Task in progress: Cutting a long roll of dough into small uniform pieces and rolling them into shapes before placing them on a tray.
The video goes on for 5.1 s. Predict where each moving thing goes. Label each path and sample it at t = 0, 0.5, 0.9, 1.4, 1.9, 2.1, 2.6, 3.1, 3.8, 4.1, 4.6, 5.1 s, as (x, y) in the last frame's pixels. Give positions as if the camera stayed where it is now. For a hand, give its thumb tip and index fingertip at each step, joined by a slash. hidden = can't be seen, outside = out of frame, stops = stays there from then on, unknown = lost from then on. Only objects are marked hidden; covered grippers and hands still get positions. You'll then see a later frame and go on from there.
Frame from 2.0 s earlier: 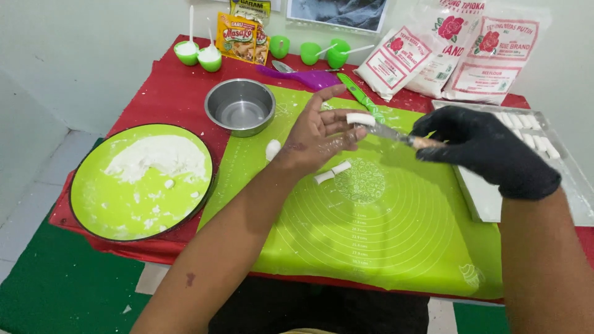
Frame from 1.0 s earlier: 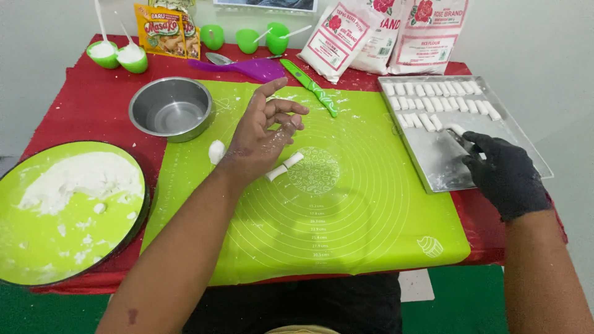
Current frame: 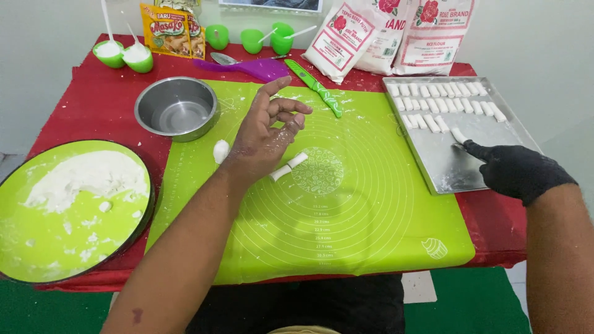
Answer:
metal scraper with wooden handle: (467, 148) (467, 152) (492, 128) (478, 133) (508, 157) (490, 169) (475, 155) (480, 138) (470, 146) (463, 139) (460, 139) (508, 129)
small white dough piece: (459, 135) (457, 137) (457, 137) (457, 137) (457, 137) (457, 137) (457, 135) (461, 124) (456, 128) (454, 126) stops
right hand: (491, 168)/(462, 143) (488, 175)/(466, 144) (476, 150)/(486, 138) (465, 148)/(488, 139) (516, 175)/(508, 149) (508, 185)/(494, 169) (484, 173)/(476, 155) (489, 156)/(485, 140) (483, 164)/(460, 136) (478, 162)/(459, 132) (494, 155)/(456, 130) (502, 143)/(494, 130)

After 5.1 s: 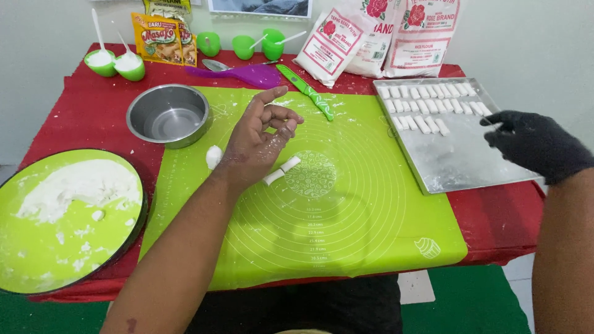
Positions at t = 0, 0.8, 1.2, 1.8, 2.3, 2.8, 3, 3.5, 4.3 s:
metal scraper with wooden handle: (497, 128) (463, 118) (460, 123) (443, 118) (440, 118) (377, 120) (325, 125) (336, 109) (341, 118)
left hand: (294, 123)/(287, 91) (293, 125)/(287, 93) (293, 125)/(287, 92) (293, 124)/(287, 92) (292, 124)/(286, 92) (284, 117)/(283, 98) (287, 122)/(292, 111) (287, 121)/(288, 118) (277, 132)/(280, 137)
right hand: (492, 142)/(484, 130) (449, 133)/(459, 127) (448, 133)/(454, 132) (437, 133)/(439, 113) (431, 130)/(436, 113) (391, 137)/(377, 112) (333, 142)/(323, 112) (336, 97)/(334, 100) (333, 106)/(343, 110)

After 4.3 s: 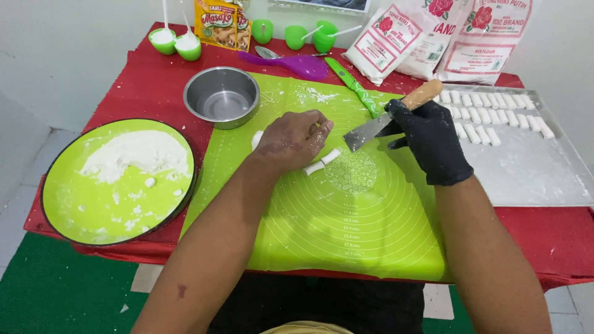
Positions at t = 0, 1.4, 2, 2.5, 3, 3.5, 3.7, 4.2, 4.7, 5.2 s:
metal scraper with wooden handle: (390, 116) (367, 130) (392, 106) (383, 113) (386, 110) (386, 110) (386, 111) (383, 113) (381, 113) (388, 108)
small white dough piece: (330, 156) (328, 151) (345, 111) (338, 125) (338, 119) (336, 118) (335, 120) (331, 121) (330, 118) (337, 111)
left hand: (324, 124)/(324, 129) (330, 109)/(339, 121) (353, 133)/(334, 94) (339, 119)/(341, 114) (342, 128)/(334, 100) (333, 131)/(325, 104) (333, 135)/(324, 106) (334, 128)/(329, 111) (330, 122)/(329, 101) (349, 129)/(329, 87)
right hand: (384, 103)/(392, 109) (363, 117)/(364, 125) (400, 95)/(389, 100) (387, 103)/(379, 106) (391, 99)/(380, 101) (391, 101)/(382, 100) (388, 101)/(381, 101) (382, 102)/(375, 103) (383, 104)/(374, 106) (397, 101)/(385, 100)

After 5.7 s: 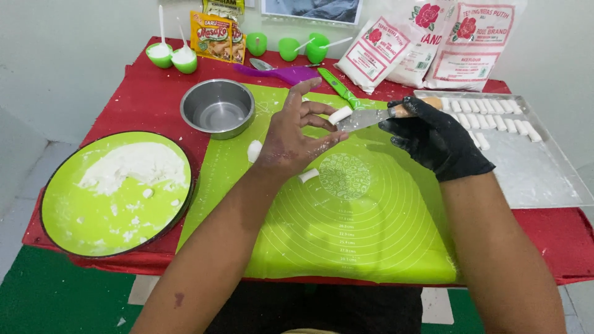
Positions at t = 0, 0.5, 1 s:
metal scraper with wooden handle: (388, 113) (402, 154) (516, 142)
small white dough piece: (341, 115) (358, 136) (501, 121)
left hand: (341, 135)/(313, 80) (356, 159)/(339, 90) (356, 146)/(337, 88)
right hand: (410, 103)/(394, 105) (409, 177)/(397, 143) (513, 155)/(512, 132)

